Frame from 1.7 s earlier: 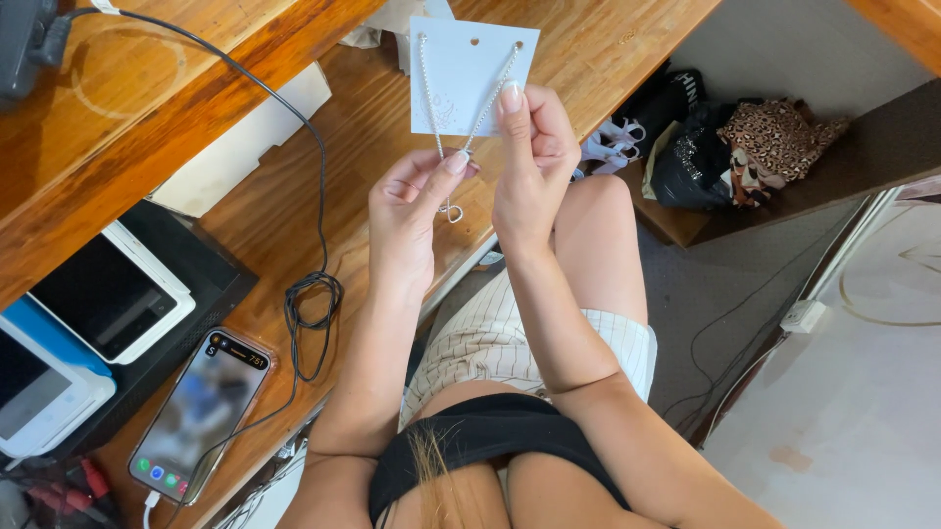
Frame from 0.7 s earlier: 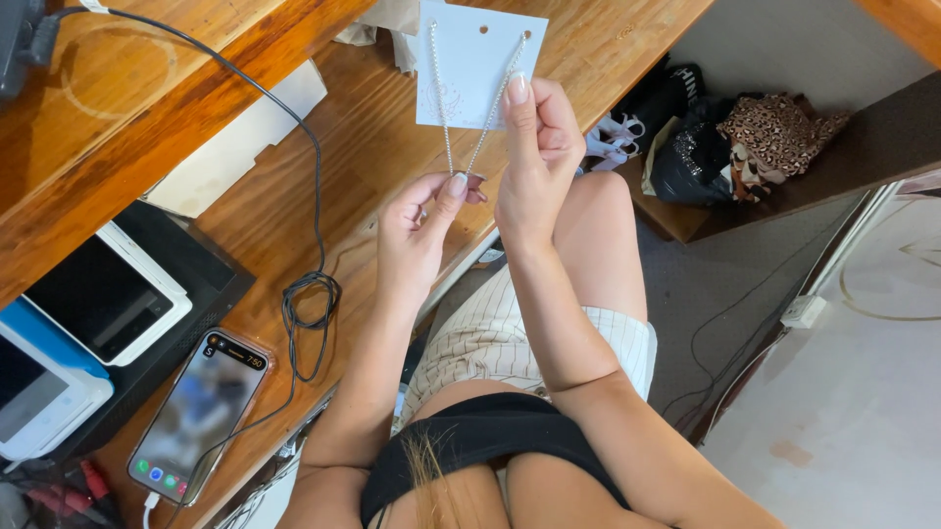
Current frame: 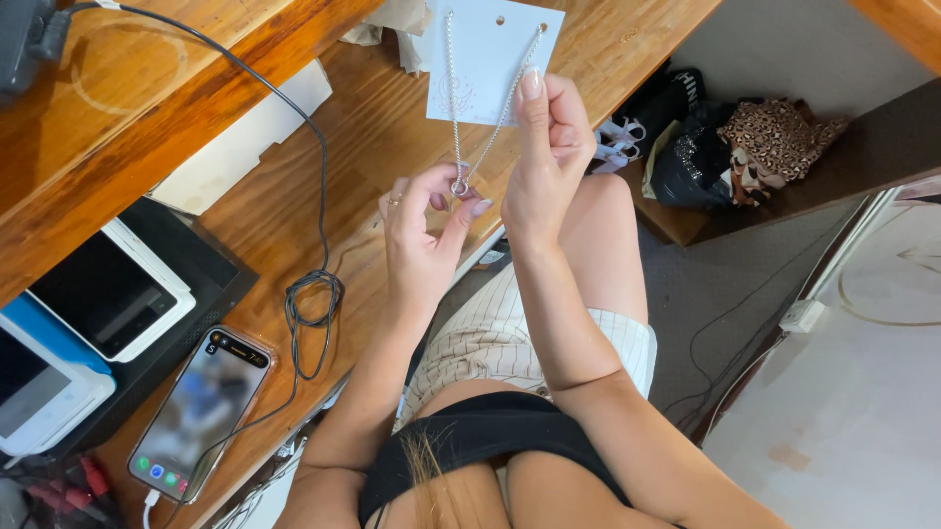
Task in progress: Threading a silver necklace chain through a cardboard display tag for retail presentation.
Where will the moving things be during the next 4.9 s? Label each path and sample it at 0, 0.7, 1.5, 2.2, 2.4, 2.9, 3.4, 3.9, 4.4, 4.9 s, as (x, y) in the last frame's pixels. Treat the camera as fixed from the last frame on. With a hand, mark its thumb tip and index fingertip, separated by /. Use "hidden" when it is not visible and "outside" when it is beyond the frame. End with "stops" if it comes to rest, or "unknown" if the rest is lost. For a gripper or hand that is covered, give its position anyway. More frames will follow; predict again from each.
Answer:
white cardboard display tag: (491, 62) (488, 63) (483, 68) (488, 70) (498, 66) (515, 47) (509, 29) (510, 28) (488, 39) (504, 38)
silver necklace chain: (470, 135) (468, 136) (468, 133) (474, 136) (477, 136) (482, 126) (488, 117) (482, 113) stops
left hand: (485, 201)/(464, 178) (468, 192)/(469, 179) (475, 188)/(463, 162) (475, 186)/(470, 191) (469, 192)/(469, 195) (468, 201)/(465, 198) (477, 206)/(473, 199) (473, 204)/(466, 203) (494, 173)/(488, 170) (482, 175)/(473, 179)
right hand: (534, 82)/(520, 114) (533, 83)/(516, 113) (528, 91)/(512, 116) (532, 90)/(515, 120) (543, 88)/(523, 116) (561, 69)/(540, 108) (567, 22)/(545, 62) (578, 22)/(557, 65) (553, 42)/(532, 86) (563, 45)/(542, 79)

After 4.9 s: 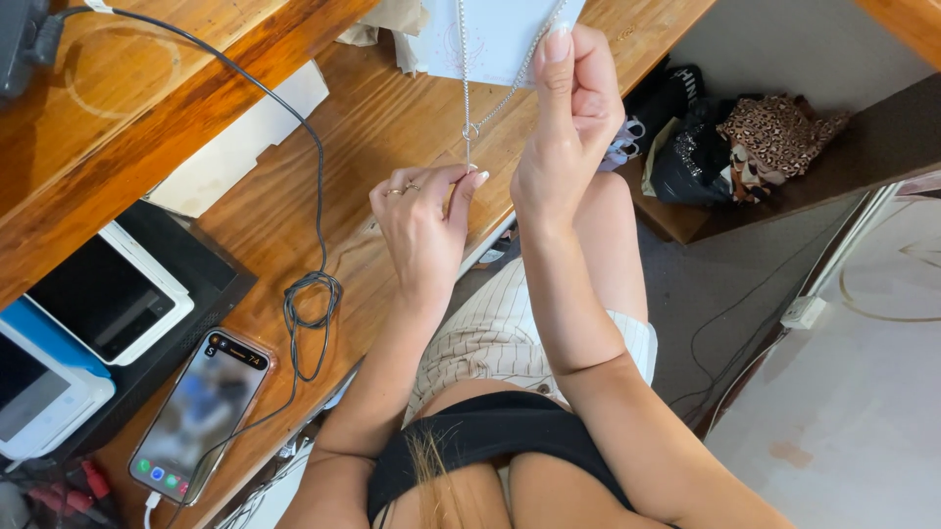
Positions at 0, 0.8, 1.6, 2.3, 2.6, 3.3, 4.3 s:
white cardboard display tag: (500, 37) (503, 41) (492, 47) (473, 71) (474, 71) (472, 72) (497, 51)
silver necklace chain: (478, 106) (477, 105) (470, 103) (464, 121) (463, 124) (466, 124) (479, 121)
left hand: (481, 175)/(471, 178) (469, 159)/(464, 170) (483, 162)/(468, 151) (488, 146)/(461, 149) (480, 145)/(462, 144) (486, 154)/(467, 142) (487, 175)/(479, 157)
right hand: (560, 43)/(539, 78) (555, 56)/(538, 91) (541, 66)/(524, 94) (517, 87)/(504, 113) (519, 88)/(503, 112) (516, 90)/(501, 110) (547, 69)/(527, 96)

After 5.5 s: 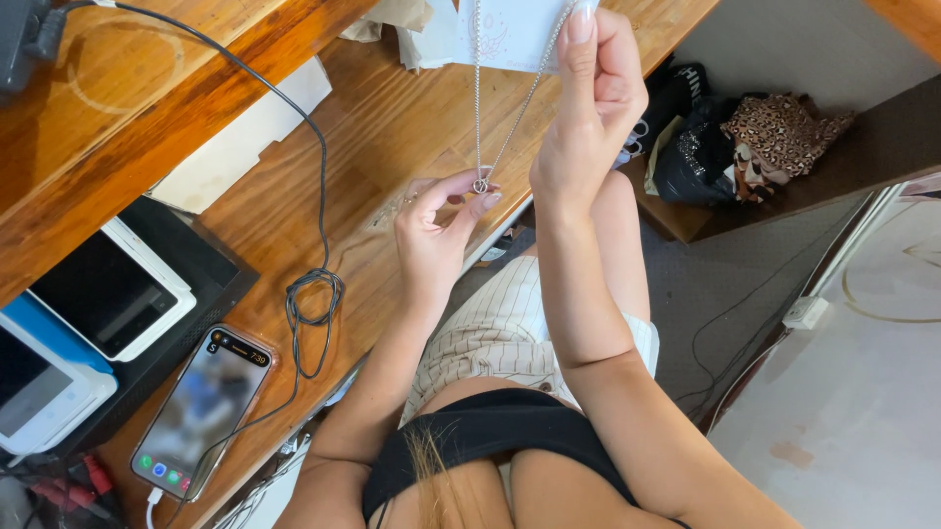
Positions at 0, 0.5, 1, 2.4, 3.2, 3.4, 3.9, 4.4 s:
white cardboard display tag: (515, 31) (512, 30) (522, 28) (513, 43) (497, 45) (506, 46) (505, 43) (520, 38)
left hand: (494, 195)/(486, 175) (475, 187)/(478, 180) (485, 195)/(479, 194) (499, 184)/(475, 159) (498, 151)/(494, 139) (480, 146)/(493, 128) (510, 167)/(504, 153) (498, 174)/(494, 162)
right hand: (584, 20)/(566, 74) (584, 19)/(568, 70) (591, 22)/(568, 62) (579, 47)/(555, 78) (556, 56)/(538, 97) (567, 54)/(546, 95) (562, 57)/(544, 96) (582, 45)/(556, 78)

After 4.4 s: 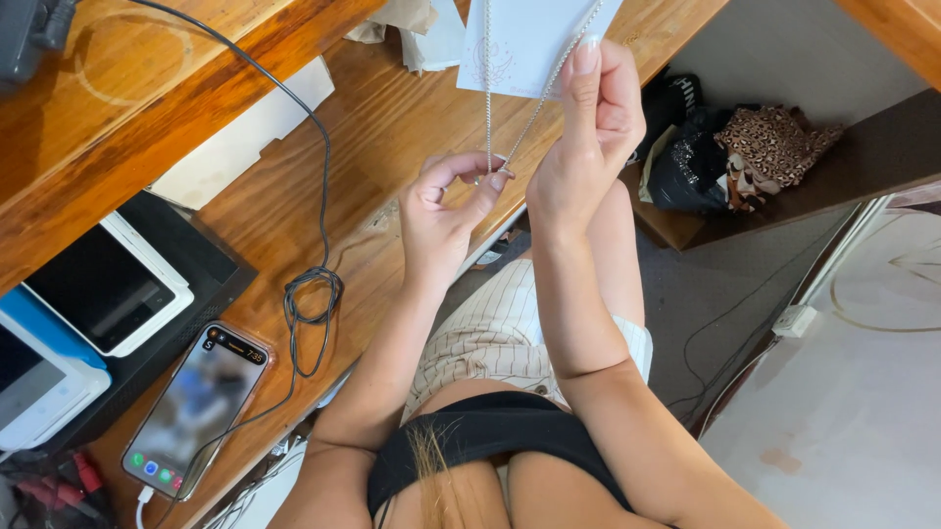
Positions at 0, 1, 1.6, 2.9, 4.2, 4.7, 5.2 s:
white cardboard display tag: (531, 44) (540, 38) (522, 46) stops
silver necklace chain: (509, 115) (510, 120) (500, 108) (508, 114) (499, 106) (492, 110) (491, 105)
left hand: (502, 177)/(498, 166) (490, 206)/(494, 199) (495, 193)/(487, 183) (500, 170)/(501, 167) (491, 167)/(498, 170) (487, 151)/(494, 146) (488, 156)/(487, 142)
right hand: (592, 53)/(564, 85) (611, 38)/(581, 64) (585, 56)/(559, 95) (592, 58)/(562, 76) (587, 59)/(556, 84) (571, 70)/(543, 93) (576, 70)/(550, 91)

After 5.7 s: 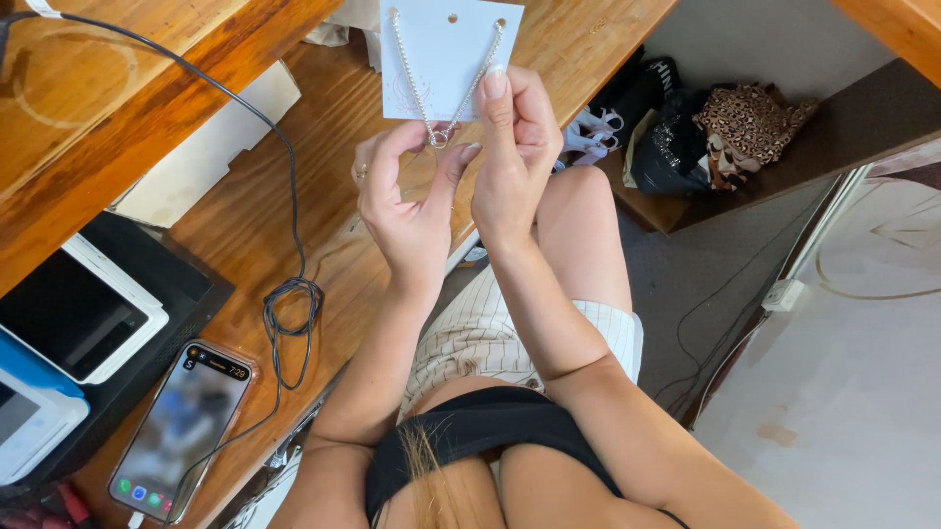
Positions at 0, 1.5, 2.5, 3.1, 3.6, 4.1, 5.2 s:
white cardboard display tag: (445, 59) (454, 58) (486, 42) stops
silver necklace chain: (440, 115) (445, 122) (466, 118) (471, 114) (465, 111) stops
left hand: (467, 141)/(431, 134) (456, 160)/(445, 153) (468, 185)/(462, 178) (474, 197)/(465, 191) (483, 188)/(469, 171) (470, 182)/(469, 183) (464, 167)/(461, 168)
right hand: (496, 81)/(479, 104) (507, 80)/(488, 107) (541, 55)/(520, 93) (552, 42)/(527, 80) (537, 53)/(516, 93) (541, 52)/(517, 83) (539, 60)/(514, 84)

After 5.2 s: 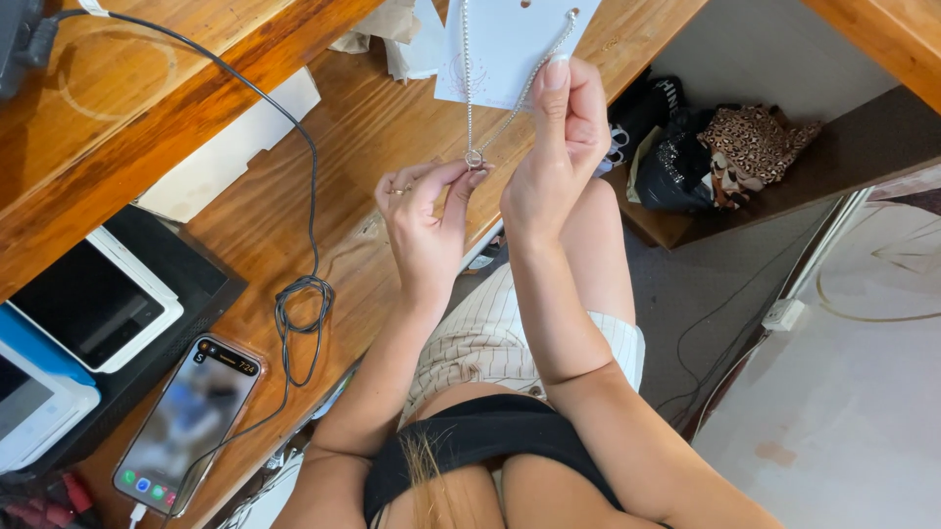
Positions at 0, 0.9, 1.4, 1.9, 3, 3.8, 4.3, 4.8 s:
white cardboard display tag: (510, 47) (498, 57) (508, 55) (469, 76) (469, 82) (498, 66) (522, 48) (525, 42)
silver necklace chain: (484, 118) (475, 118) (477, 111) (460, 126) (458, 136) (474, 132) (489, 124) (498, 123)
left hand: (479, 173)/(476, 174) (479, 162)/(472, 160) (480, 169)/(474, 168) (478, 153)/(450, 141) (466, 155)/(459, 145) (477, 190)/(468, 176) (477, 203)/(468, 190) (479, 209)/(473, 190)
right hand: (561, 72)/(535, 94) (545, 81)/(524, 109) (554, 83)/(530, 116) (515, 103)/(495, 121) (514, 107)/(496, 126) (542, 89)/(522, 118) (575, 60)/(551, 87) (589, 42)/(561, 71)

